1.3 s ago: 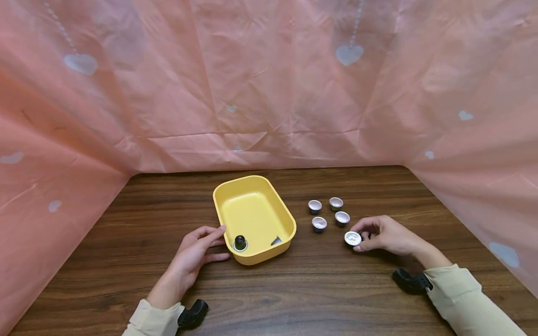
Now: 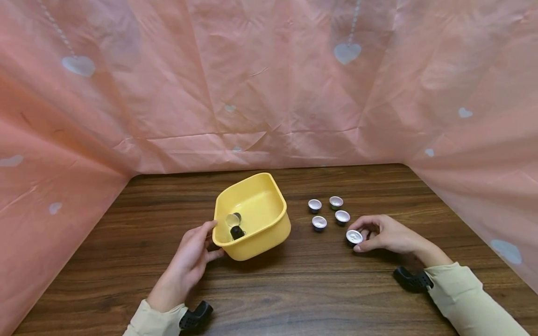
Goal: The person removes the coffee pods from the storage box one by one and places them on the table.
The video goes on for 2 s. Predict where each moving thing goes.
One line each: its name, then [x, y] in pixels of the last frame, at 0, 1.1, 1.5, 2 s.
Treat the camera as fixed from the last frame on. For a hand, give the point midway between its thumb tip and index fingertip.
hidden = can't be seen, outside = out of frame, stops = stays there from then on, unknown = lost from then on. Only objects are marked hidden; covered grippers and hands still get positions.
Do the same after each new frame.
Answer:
dark coffee pod with foil lid: [234, 219] [239, 199] stops
right hand: [357, 240] [364, 225] [356, 196] [298, 175]

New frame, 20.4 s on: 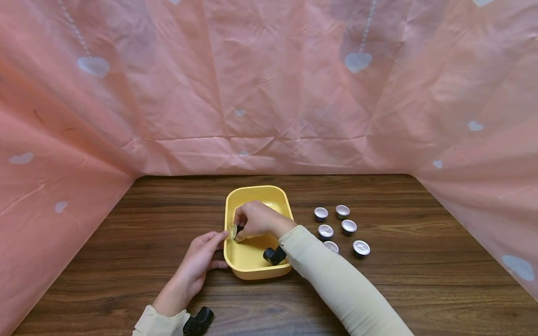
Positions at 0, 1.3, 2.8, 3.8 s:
dark coffee pod with foil lid: [237, 231] [261, 188] [368, 189] [368, 226]
right hand: [242, 235] [266, 192] [372, 193] [374, 228]

